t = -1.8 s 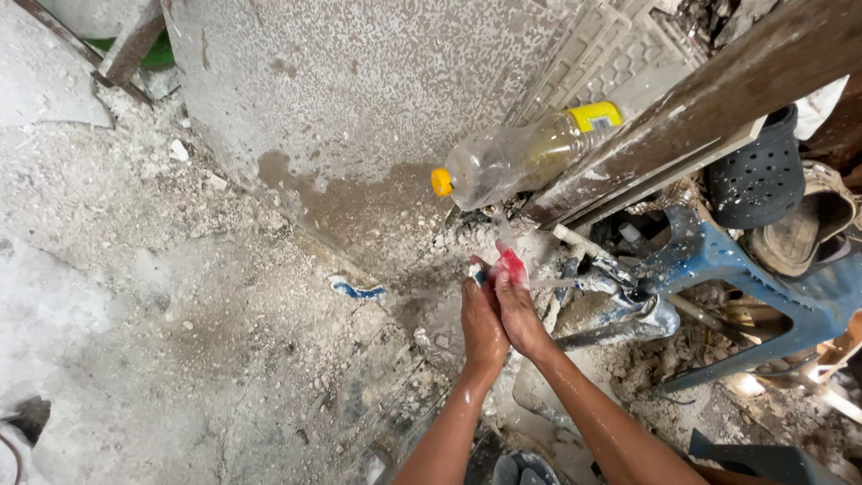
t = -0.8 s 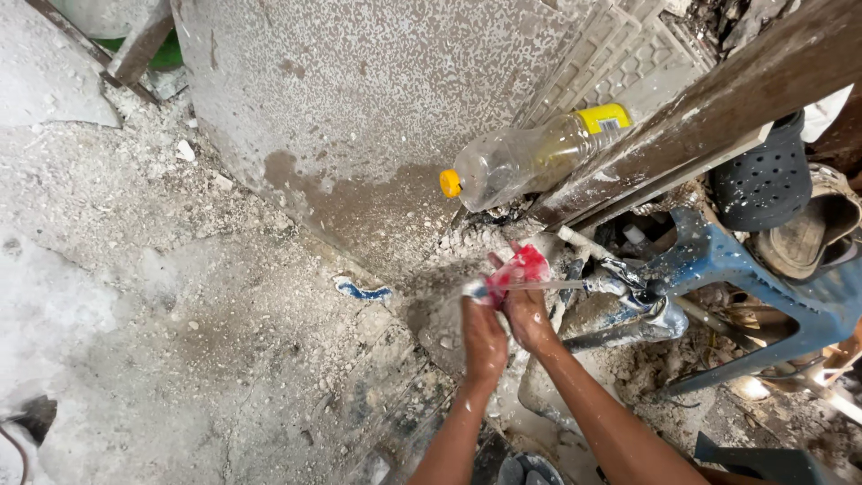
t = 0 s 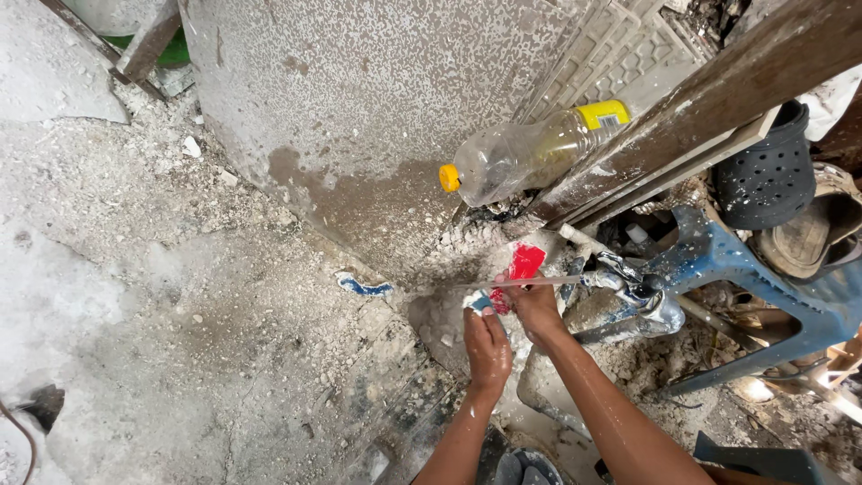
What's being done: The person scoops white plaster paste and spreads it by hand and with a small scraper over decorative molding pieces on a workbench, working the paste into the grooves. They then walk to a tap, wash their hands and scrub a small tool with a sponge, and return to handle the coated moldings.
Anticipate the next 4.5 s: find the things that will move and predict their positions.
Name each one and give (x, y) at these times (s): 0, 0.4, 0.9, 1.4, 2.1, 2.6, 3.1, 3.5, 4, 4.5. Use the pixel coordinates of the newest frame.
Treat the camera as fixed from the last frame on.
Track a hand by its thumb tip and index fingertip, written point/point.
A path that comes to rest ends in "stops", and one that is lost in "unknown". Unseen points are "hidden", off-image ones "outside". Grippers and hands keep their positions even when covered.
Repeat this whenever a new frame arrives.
red plastic scraper: (519, 272) (520, 277) (512, 287) (508, 282) (505, 315) (496, 311) (459, 294) (477, 294) (500, 287) (469, 267)
flat teal scraper: (480, 302) (485, 285) (452, 284) (517, 309) (491, 276) (482, 307) (511, 298) (505, 288) (511, 314) (510, 299)
left hand: (488, 306)/(489, 308) (486, 290)/(494, 292) (461, 293)/(467, 288) (518, 321)/(513, 311) (494, 287)/(487, 274) (465, 268)/(476, 275) (445, 277)/(461, 281) (480, 301)/(475, 282) (499, 297)/(494, 287) (475, 270)/(463, 262)
right hand: (501, 275)/(505, 274) (507, 281)/(492, 275) (513, 271)/(504, 294) (530, 254)/(483, 280) (504, 285)/(488, 285) (504, 283)/(490, 284) (513, 271)/(511, 267) (500, 259)/(492, 253) (504, 259)/(476, 274) (494, 290)/(490, 294)

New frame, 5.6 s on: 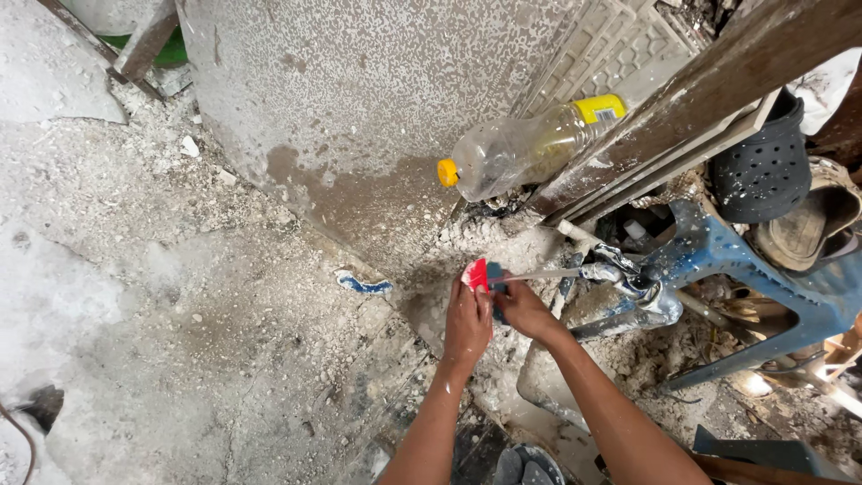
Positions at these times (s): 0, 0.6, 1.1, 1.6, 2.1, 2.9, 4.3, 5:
red plastic scraper: (477, 278) (469, 282) (464, 289) (471, 300) (508, 270) (477, 310) (470, 278) (366, 310)
flat teal scraper: (497, 286) (515, 281) (505, 284) (504, 284) (509, 303) (507, 284) (504, 296) (391, 322)
left hand: (479, 286)/(477, 268) (468, 277)/(471, 274) (461, 277)/(461, 266) (459, 273)/(469, 267) (495, 278)/(491, 271) (454, 264)/(498, 277) (476, 275)/(500, 286) (372, 299)/(357, 298)
right hand: (493, 294)/(488, 280) (508, 270)/(490, 276) (501, 272)/(484, 267) (499, 264)/(494, 275) (498, 280)/(490, 274) (502, 271)/(503, 266) (506, 268)/(483, 273) (481, 285)/(469, 278)

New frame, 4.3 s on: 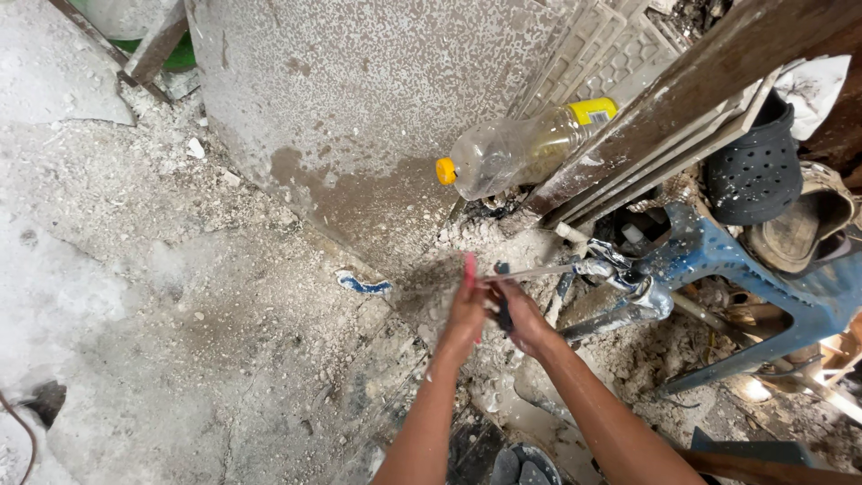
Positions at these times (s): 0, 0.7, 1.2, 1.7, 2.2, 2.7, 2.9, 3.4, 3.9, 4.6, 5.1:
red plastic scraper: (469, 276) (367, 307) (377, 345) (377, 345) (377, 345) (361, 333) (366, 316) (519, 299) (519, 281) (516, 259) (507, 254)
flat teal scraper: (502, 296) (391, 323) (384, 341) stops
curved bright blue scraper: (364, 284) (364, 284) (359, 282) (477, 285) (494, 277) (488, 290) (498, 287) (511, 281) (512, 276) (515, 286) (513, 309)
left hand: (475, 277)/(499, 289) (372, 300)/(358, 300) (376, 290)/(375, 274) (474, 284)/(475, 279) (463, 286)/(464, 279) (372, 346)/(349, 348) (373, 329)/(352, 323) (503, 321)/(499, 308) (509, 311)/(508, 291) (497, 303)/(500, 279) (492, 300)/(488, 269)
right hand: (505, 271)/(482, 275) (481, 288)/(468, 281) (505, 300)/(490, 289) (495, 316)/(471, 324) (487, 274)/(491, 286) (492, 267)/(469, 280) (498, 269)/(477, 260) (513, 264)/(492, 248) (533, 239)/(495, 242) (522, 254)/(501, 253) (524, 262)/(495, 264)

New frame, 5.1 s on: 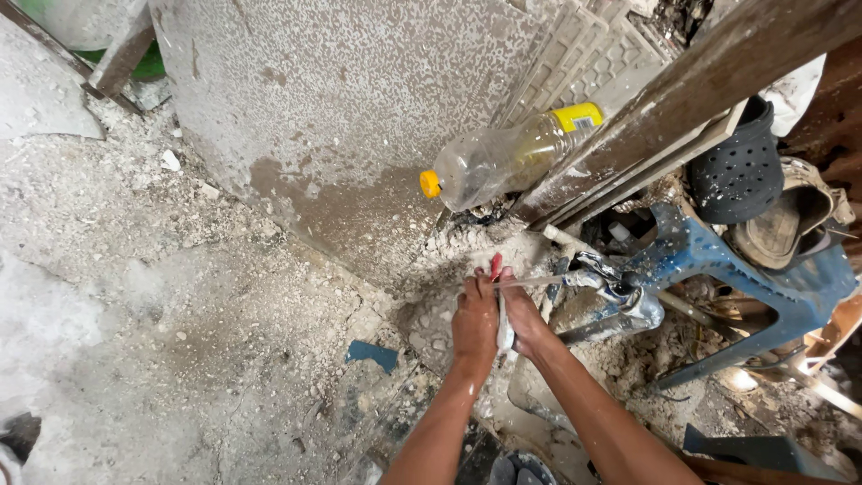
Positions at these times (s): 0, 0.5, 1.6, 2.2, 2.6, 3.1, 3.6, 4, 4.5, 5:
red plastic scraper: (496, 268) (461, 269) (491, 283) (475, 273) (437, 264) (438, 272) (469, 297) (488, 302) (479, 291) (477, 289)
curved bright blue scraper: (504, 317) (505, 294) (518, 265) (518, 266) (502, 283) (496, 282) (489, 275) (494, 274) (497, 283) (496, 297)
left hand: (482, 306)/(478, 275) (466, 286)/(467, 275) (497, 291)/(492, 262) (489, 277)/(480, 252) (456, 266)/(467, 267) (458, 281)/(461, 265) (478, 306)/(476, 300) (495, 318)/(494, 304) (498, 303)/(493, 297) (496, 307)/(488, 299)
right hand: (513, 267)/(485, 269) (509, 258)/(498, 283) (509, 267)/(491, 255) (506, 274)/(495, 270) (507, 285)/(497, 269) (500, 281)/(487, 261) (488, 248)/(479, 263) (490, 247)/(490, 277) (490, 251)/(492, 278) (494, 268)/(493, 287)

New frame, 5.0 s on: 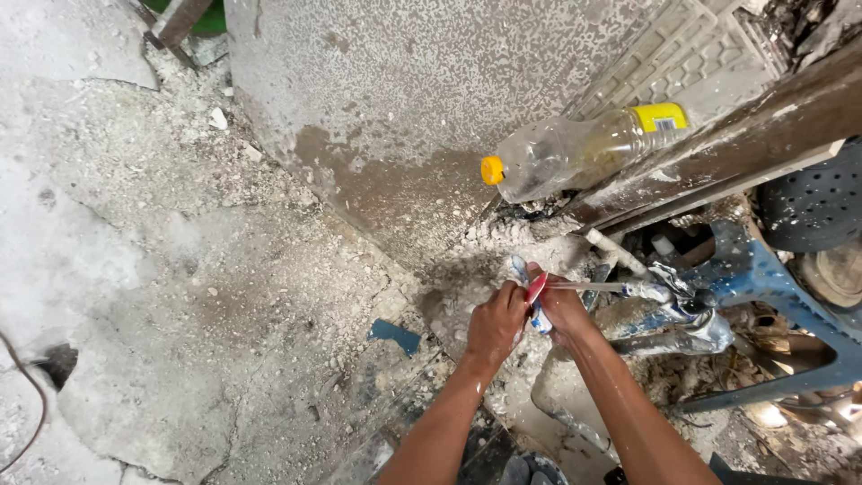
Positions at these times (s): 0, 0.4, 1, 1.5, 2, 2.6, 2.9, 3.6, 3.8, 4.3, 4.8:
red plastic scraper: (536, 288) (498, 260) (541, 303) (528, 279) (496, 263) (513, 269) (513, 265) (524, 259) (527, 254) (534, 275) (486, 244)
curved bright blue scraper: (531, 296) (530, 303) (532, 282) (526, 298) (521, 307) (520, 282) (515, 279) (526, 272) (528, 271) (537, 304) (517, 310)
left hand: (531, 307)/(523, 298) (495, 272)/(491, 267) (537, 316)/(531, 312) (523, 293)/(513, 289) (494, 276)/(488, 258) (510, 286)/(510, 268) (512, 281)/(506, 262) (522, 278)/(516, 261) (530, 268)/(523, 253) (532, 285)/(530, 267) (488, 261)/(484, 267)
right hand: (532, 267)/(529, 286) (532, 275)/(525, 296) (539, 255)/(526, 266) (527, 276)/(516, 285) (518, 282)/(505, 287) (511, 279)/(514, 261) (512, 282)/(514, 263) (525, 275)/(526, 255) (525, 279)/(525, 261) (533, 267)/(507, 264) (510, 292)/(499, 275)

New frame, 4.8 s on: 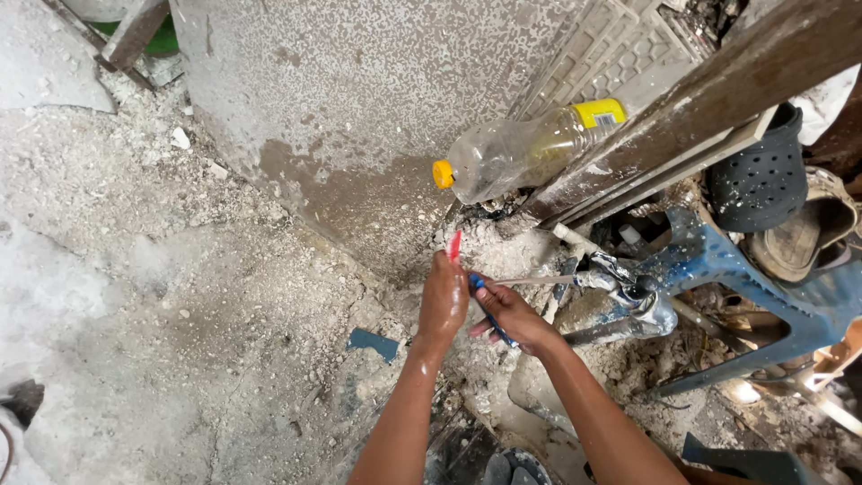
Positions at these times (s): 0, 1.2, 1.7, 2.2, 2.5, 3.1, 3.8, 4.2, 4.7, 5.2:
red plastic scraper: (455, 247) (469, 291) (509, 247) (500, 253) (504, 254) (512, 257) (518, 258) (507, 267) (494, 278) (482, 288)
curved bright blue scraper: (490, 309) (513, 269) (520, 262) (527, 255) (517, 251) (521, 265) (516, 258) (513, 255) (500, 265) (489, 275)
left hand: (458, 263)/(456, 269) (452, 257)/(485, 265) (534, 291)/(513, 245) (509, 296)/(501, 254) (523, 297)/(507, 255) (507, 301)/(511, 272) (511, 310)/(512, 278) (507, 269)/(500, 233) (492, 283)/(477, 245) (386, 351)/(371, 315)
right hand: (481, 292)/(471, 276) (496, 257)/(504, 258) (525, 247)/(483, 247) (502, 254)/(494, 262) (528, 246)/(488, 253) (487, 259)/(476, 271) (493, 263)/(483, 270) (525, 250)/(493, 252) (497, 259)/(479, 254) (486, 257)/(488, 233)

